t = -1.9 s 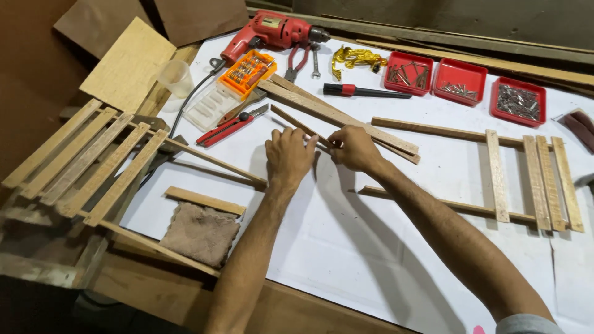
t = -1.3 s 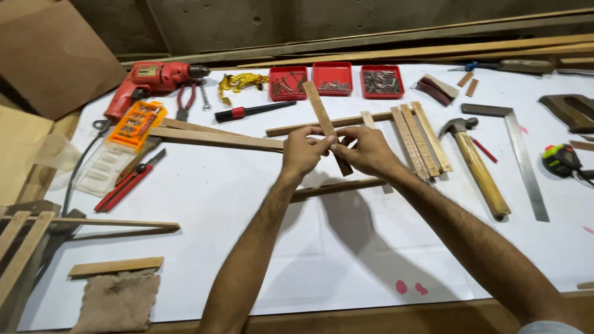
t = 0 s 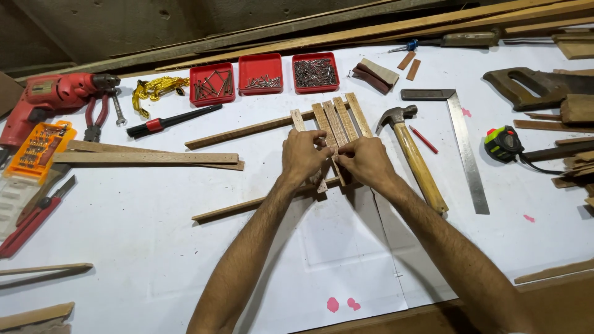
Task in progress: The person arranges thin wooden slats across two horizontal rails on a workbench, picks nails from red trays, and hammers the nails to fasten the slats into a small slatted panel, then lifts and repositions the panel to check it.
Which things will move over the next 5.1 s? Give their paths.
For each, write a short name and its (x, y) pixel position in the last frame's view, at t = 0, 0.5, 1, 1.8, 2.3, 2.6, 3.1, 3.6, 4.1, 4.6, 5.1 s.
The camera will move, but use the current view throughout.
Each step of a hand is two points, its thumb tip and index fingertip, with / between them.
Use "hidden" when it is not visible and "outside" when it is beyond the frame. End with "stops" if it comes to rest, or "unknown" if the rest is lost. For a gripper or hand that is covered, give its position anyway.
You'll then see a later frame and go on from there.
small metal nail: hidden hidden hidden hidden hidden hidden hidden hidden hidden (310, 59) (351, 106)
left hand: (333, 150)/(325, 134) (333, 150)/(324, 134) (332, 151)/(324, 135) (333, 151)/(325, 135) (329, 147)/(321, 133) (315, 101)/(312, 96) (306, 70)/(304, 65) (303, 71)/(300, 65) (304, 68)/(300, 58) (312, 64)/(309, 58) (353, 107)/(353, 103)
right hand: (338, 157)/(340, 150) (339, 158)/(341, 153) (338, 159)/(339, 152) (338, 160)/(339, 152) (337, 154)/(340, 146) (340, 100)/(342, 98) (312, 68)/(311, 64) (311, 72)/(312, 70) (313, 71)/(315, 68) (314, 58)/(316, 55) (366, 110)/(379, 112)

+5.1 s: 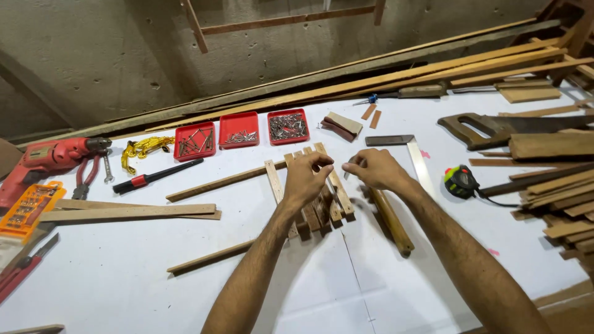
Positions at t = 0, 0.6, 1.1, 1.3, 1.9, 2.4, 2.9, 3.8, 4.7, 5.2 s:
claw hammer with wooden handle: (385, 209) (387, 188) (348, 169) (337, 151) (326, 137) (324, 139) (321, 141) (340, 155) (343, 175) (344, 175)
small metal nail: (329, 165) (297, 174) hidden hidden hidden hidden hidden (291, 139) (295, 152) (297, 152)
left hand: (331, 166)/(331, 162) (295, 178)/(298, 175) (289, 149)/(287, 149) (289, 136)/(286, 136) (289, 126)/(286, 124) (286, 129)/(286, 128) (285, 130)/(285, 122) (291, 141)/(291, 137) (295, 152)/(293, 153) (297, 153)/(293, 152)
right hand: (345, 168)/(357, 169) (376, 189)/(388, 187) (334, 162)/(340, 160) (319, 144)/(323, 143) (310, 129)/(313, 128) (309, 131)/(310, 132) (307, 133)/(308, 134) (326, 146)/(323, 151) (330, 169)/(329, 168) (329, 169)/(329, 166)

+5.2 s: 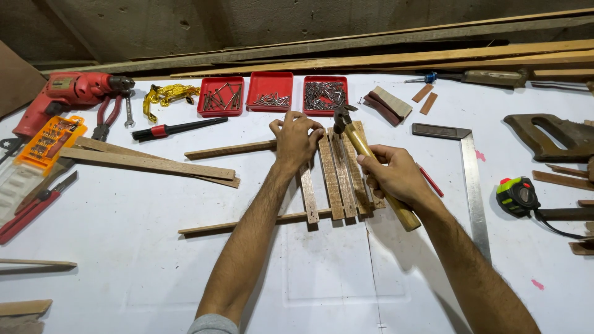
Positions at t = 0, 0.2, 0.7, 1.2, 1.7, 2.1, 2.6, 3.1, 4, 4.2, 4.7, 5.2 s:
claw hammer with wooden handle: (375, 167) (374, 166) (370, 165) (363, 164) (362, 164) (360, 166) (368, 166) (362, 161) stops
left hand: (325, 131)/(320, 130) (323, 132)/(319, 132) (324, 133)/(319, 132) (322, 134)/(319, 131) (324, 135)/(320, 133) (323, 135)/(321, 132) (329, 149)/(311, 124) (329, 152)/(317, 156) (325, 149)/(313, 156) stops
right hand: (360, 160)/(360, 155) (360, 158)/(359, 153) (356, 158)/(355, 154) (349, 155)/(350, 150) (348, 155)/(348, 150) (346, 156)/(345, 159) (355, 154)/(351, 162) (349, 153)/(348, 149) (348, 156)/(347, 152) stops

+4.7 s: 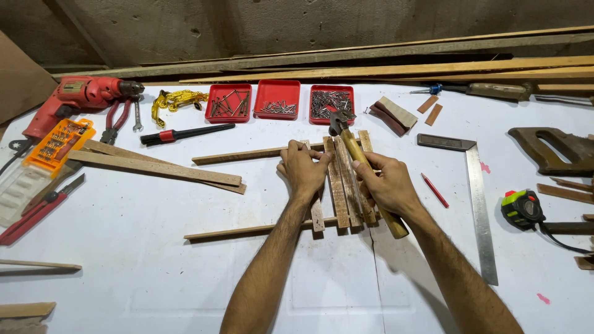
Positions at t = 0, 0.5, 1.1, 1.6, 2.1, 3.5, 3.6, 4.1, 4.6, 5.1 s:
claw hammer with wooden handle: (368, 173) (368, 173) (360, 178) (360, 177) (357, 177) (417, 205) (416, 203) (410, 211) stops
left hand: (333, 156)/(322, 164) (332, 157)/(321, 164) (330, 157)/(321, 163) (332, 156)/(321, 164) (331, 156)/(320, 162) (339, 197)/(329, 189) (339, 197)/(328, 189) (333, 151)/(327, 146) (319, 109)/(319, 105) (319, 110)/(318, 106)
right hand: (357, 165)/(357, 157) (357, 166)/(356, 158) (350, 168)/(348, 166) (350, 169)/(348, 166) (348, 173)/(345, 170) (406, 210)/(422, 203) (404, 210)/(421, 202) (377, 152)/(380, 145) (334, 109)/(330, 105) (329, 108)/(330, 107)

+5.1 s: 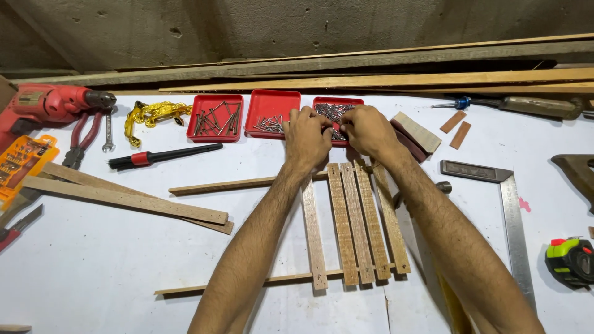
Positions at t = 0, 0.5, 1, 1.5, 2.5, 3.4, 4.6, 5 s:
claw hammer with wooden handle: (440, 263) (440, 263) (444, 262) (451, 258) (401, 273) (400, 274) (392, 267) (387, 266)
small metal nail: hidden (352, 137) (379, 218) (341, 273) (354, 285) (359, 283) (359, 280) (359, 277)
left hand: (331, 132)/(329, 126) (355, 148)/(345, 140) (378, 222)/(377, 219) (341, 279)/(339, 272) (351, 290)/(351, 284) (354, 290)/(358, 282) stops
right hand: (343, 129)/(343, 127) (355, 143)/(355, 145) (423, 232)/(440, 225) (435, 251)/(453, 246) (372, 284)/(398, 258) (374, 282)/(397, 257) (373, 277)/(391, 251) (363, 277)/(385, 251)

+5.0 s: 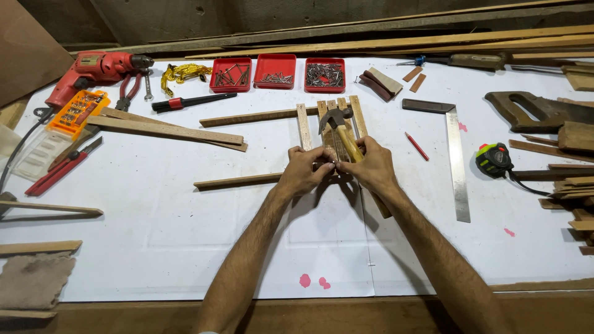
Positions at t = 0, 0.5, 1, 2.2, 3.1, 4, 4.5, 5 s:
claw hammer with wooden handle: (357, 159) (356, 160) (356, 162) (381, 157) (385, 191) (384, 194) (381, 197) (373, 198)
left hand: (333, 167)/(333, 164) (331, 161)/(332, 158) (331, 161)/(330, 155) (334, 169)/(333, 161) (333, 172)/(335, 165) (327, 163)/(330, 153) (316, 160)/(321, 148) (317, 160)/(323, 149)
right hand: (339, 165)/(356, 148) (337, 166)/(354, 149) (337, 168)/(355, 150) (367, 149)/(365, 153) (368, 185)/(369, 182) (370, 190)/(371, 189) (367, 192)/(367, 189) (361, 196)/(363, 195)

